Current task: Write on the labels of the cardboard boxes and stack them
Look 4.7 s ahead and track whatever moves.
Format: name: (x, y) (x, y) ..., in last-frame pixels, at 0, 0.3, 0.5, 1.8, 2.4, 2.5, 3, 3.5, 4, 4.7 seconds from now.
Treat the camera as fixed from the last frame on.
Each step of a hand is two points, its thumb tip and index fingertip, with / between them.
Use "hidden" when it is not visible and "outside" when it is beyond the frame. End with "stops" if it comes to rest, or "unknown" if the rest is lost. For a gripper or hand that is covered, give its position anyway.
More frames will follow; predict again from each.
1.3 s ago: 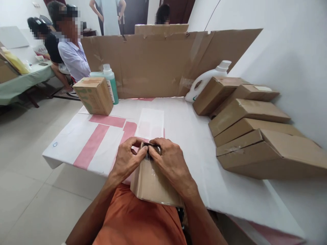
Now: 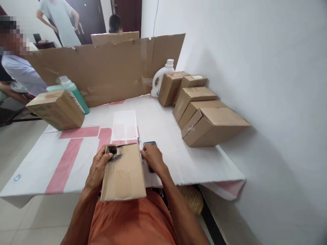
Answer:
black and clear pen: (139, 145) (146, 136) (148, 131) (129, 146) (141, 139) (152, 127) (144, 133) (139, 137) stops
left hand: (114, 152)/(116, 150) (112, 151)/(116, 150) (110, 152)/(115, 147) (116, 165)/(117, 147) (117, 164)/(117, 146) (115, 164)/(116, 146) (113, 163)/(114, 147) (112, 161)/(110, 146) (113, 161)/(111, 146) (115, 160)/(115, 145)

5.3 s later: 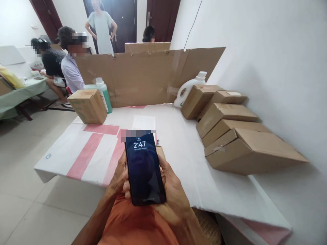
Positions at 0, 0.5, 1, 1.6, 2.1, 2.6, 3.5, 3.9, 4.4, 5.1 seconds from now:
plain cardboard box with torn corner: (146, 173) (146, 173) (149, 173) (148, 172) (148, 172) (148, 173) (136, 167) (126, 159) (124, 162) (130, 149)
black smartphone: (145, 168) (185, 165) (177, 167) (173, 169) (171, 168) (172, 169) (172, 173) stops
right hand: (153, 153)/(137, 163) (198, 154)/(167, 163) (182, 163)/(170, 162) (177, 165)/(166, 165) (178, 165)/(163, 163) (187, 173)/(175, 169) (144, 190)/(145, 170) (143, 164)/(145, 152) (142, 174)/(144, 158) (141, 166)/(144, 153)

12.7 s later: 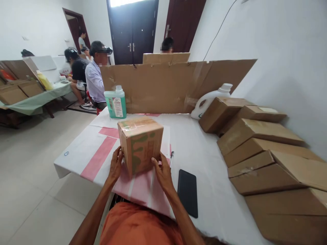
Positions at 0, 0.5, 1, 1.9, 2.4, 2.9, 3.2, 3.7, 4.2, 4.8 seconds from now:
green-printed cardboard box: (141, 144) (138, 145) (141, 146) (132, 148) (129, 145) (134, 152) (135, 148) (128, 157) (148, 175) (156, 181)
left hand: (121, 150)/(122, 147) (125, 153)/(121, 145) (126, 155)/(127, 149) (116, 154)/(117, 157) (104, 146)/(107, 133) (107, 144)/(114, 126) (114, 137)/(112, 126) (117, 141)/(115, 134) (150, 153)/(148, 143) (139, 147)/(141, 144)
right hand: (153, 157)/(154, 150) (158, 156)/(153, 154) (159, 163)/(149, 162) unknown

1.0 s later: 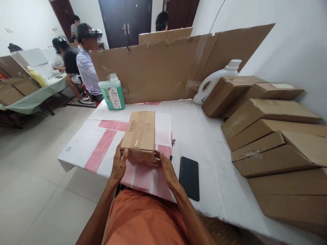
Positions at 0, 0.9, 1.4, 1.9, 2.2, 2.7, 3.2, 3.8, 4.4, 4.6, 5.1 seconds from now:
green-printed cardboard box: (139, 137) (130, 140) (127, 137) (131, 144) (133, 139) (128, 149) (148, 165) (156, 170) (153, 170) stops
black and clear pen: (172, 149) (172, 149) (172, 149) (172, 149) (172, 149) (172, 149) (172, 149) (172, 149) (172, 149) (172, 149) (175, 143)
left hand: (124, 148)/(125, 141) (113, 148)/(116, 150) (100, 141)/(102, 127) (101, 139)/(109, 119) (110, 131)/(108, 119) (115, 134)/(113, 127) (149, 143)/(148, 133) (138, 139)/(140, 135) (140, 137)/(140, 137) (140, 136)/(140, 137) (143, 136)/(141, 137)

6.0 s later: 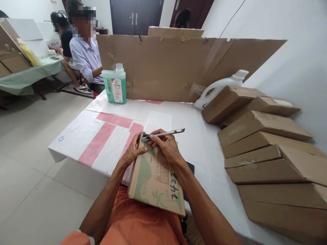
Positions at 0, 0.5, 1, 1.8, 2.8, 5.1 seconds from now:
green-printed cardboard box: (156, 175) (156, 175) (156, 175) (154, 171) (158, 162) hidden
black and clear pen: (165, 133) (165, 135) (170, 135) (186, 139) (187, 142) (187, 142)
black smartphone: (190, 169) (190, 169) (190, 169) (190, 169) (203, 176) (167, 134)
left hand: (147, 149)/(144, 133) (146, 149)/(144, 133) (146, 148)/(144, 133) (145, 146)/(143, 132) (151, 138)/(147, 127) unknown
right hand: (149, 135)/(150, 137) (148, 137)/(148, 139) (151, 137)/(152, 140) (177, 144)/(179, 145) (178, 176)/(187, 176) (164, 132)/(151, 133)

